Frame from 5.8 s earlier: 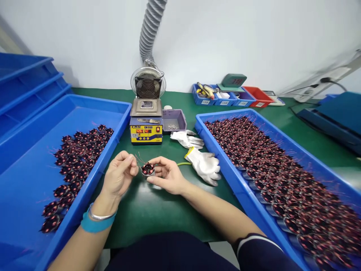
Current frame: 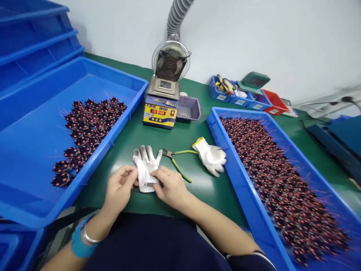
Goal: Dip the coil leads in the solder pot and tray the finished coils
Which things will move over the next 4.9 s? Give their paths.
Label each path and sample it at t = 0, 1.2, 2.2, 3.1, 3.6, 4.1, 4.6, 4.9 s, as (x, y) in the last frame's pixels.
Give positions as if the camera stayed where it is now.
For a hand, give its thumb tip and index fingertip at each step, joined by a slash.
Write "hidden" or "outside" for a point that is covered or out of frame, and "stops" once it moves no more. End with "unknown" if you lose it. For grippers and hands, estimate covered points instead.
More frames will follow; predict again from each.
white work glove with white cuff: (147, 169) (162, 176) hidden hidden hidden hidden hidden hidden
white work glove with yellow cuff: (210, 156) (210, 156) (181, 157) (189, 162) (175, 162) (172, 161) (182, 166) (192, 164)
left hand: (139, 174)/(138, 177) (187, 177)/(190, 148) (175, 174)/(176, 160) (190, 177)/(174, 158) (178, 167)/(176, 162) (160, 169)/(149, 145) (178, 166)/(175, 157) (190, 168)/(195, 164)
right hand: (154, 180)/(150, 177) (147, 236)/(151, 245) (194, 169)/(187, 164) (198, 177)/(196, 176) (246, 199)/(195, 169) (247, 199)/(201, 180) (183, 194)/(184, 175) (190, 192)/(185, 187)

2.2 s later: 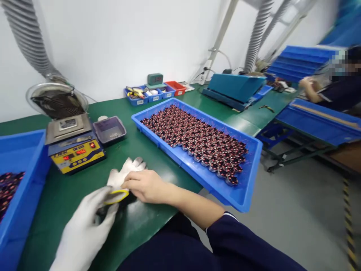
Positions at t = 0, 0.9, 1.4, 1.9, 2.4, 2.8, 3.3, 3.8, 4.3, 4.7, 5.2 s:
white work glove with yellow cuff: (124, 179) (129, 181) (109, 195) (112, 193) (125, 189) (124, 183) (123, 182) (118, 193) (116, 190) (110, 166) hidden
left hand: (116, 206)/(111, 191) (124, 199)/(99, 195) (97, 206)/(97, 200) (99, 214)/(72, 200) (113, 196)/(112, 187) (111, 195)/(117, 187) (128, 215)/(127, 211) (126, 226)/(129, 223) (127, 216)/(128, 216) (113, 200)/(114, 195) (127, 200)/(128, 186)
right hand: (130, 186)/(123, 186) (130, 194)/(128, 194) (153, 189)/(124, 189) (173, 178)/(142, 189) (126, 220)/(123, 200) (128, 215)/(121, 215) (115, 191)/(99, 203) (86, 200)/(80, 200) (84, 202)/(77, 207) (85, 179)/(91, 166) (93, 200)/(94, 184)

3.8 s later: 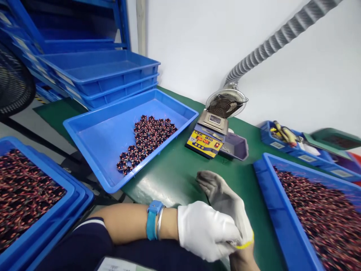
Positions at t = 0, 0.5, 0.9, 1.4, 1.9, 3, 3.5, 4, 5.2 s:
white work glove with yellow cuff: (228, 205) (223, 198) (229, 176) hidden hidden hidden hidden hidden hidden
black coil with copper windings: hidden hidden hidden hidden hidden (123, 146) (131, 143) (210, 195) (208, 192)
left hand: (239, 247)/(230, 242) (244, 241)/(234, 237) (234, 210)/(229, 204) (239, 224)/(243, 213) (137, 139)/(139, 140) (127, 150)/(127, 147) (146, 148)/(138, 145) (221, 204)/(210, 175) (203, 163)/(197, 169)
right hand: (213, 183)/(202, 175) (201, 178)/(190, 173) (206, 163)/(210, 158) (192, 177)/(197, 168) (196, 192)/(198, 174) (196, 196)/(198, 180) (195, 205)/(200, 184) (205, 201)/(206, 185) (202, 196)/(204, 183)

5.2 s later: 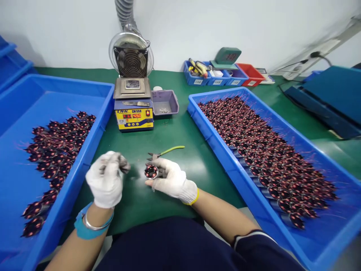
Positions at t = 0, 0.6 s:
black coil with copper windings: (151, 172) (147, 110)
left hand: (120, 155)/(121, 163) (131, 152)/(131, 144)
right hand: (145, 182)/(147, 163) (143, 124)/(140, 103)

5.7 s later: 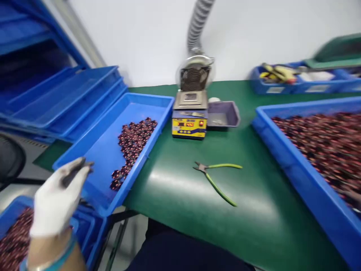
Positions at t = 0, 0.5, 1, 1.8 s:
black coil with copper windings: hidden (117, 153) (123, 156) (203, 182)
left hand: (89, 168)/(83, 160) (125, 148)/(122, 151) (123, 153)/(122, 155) (183, 149)/(193, 157)

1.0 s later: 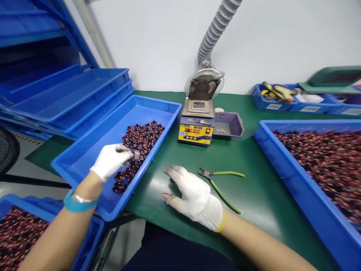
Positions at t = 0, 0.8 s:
black coil with copper windings: (133, 155) (214, 186)
left hand: (133, 152)/(132, 155) (197, 153)/(203, 161)
right hand: (165, 192)/(164, 169) (215, 198)/(211, 179)

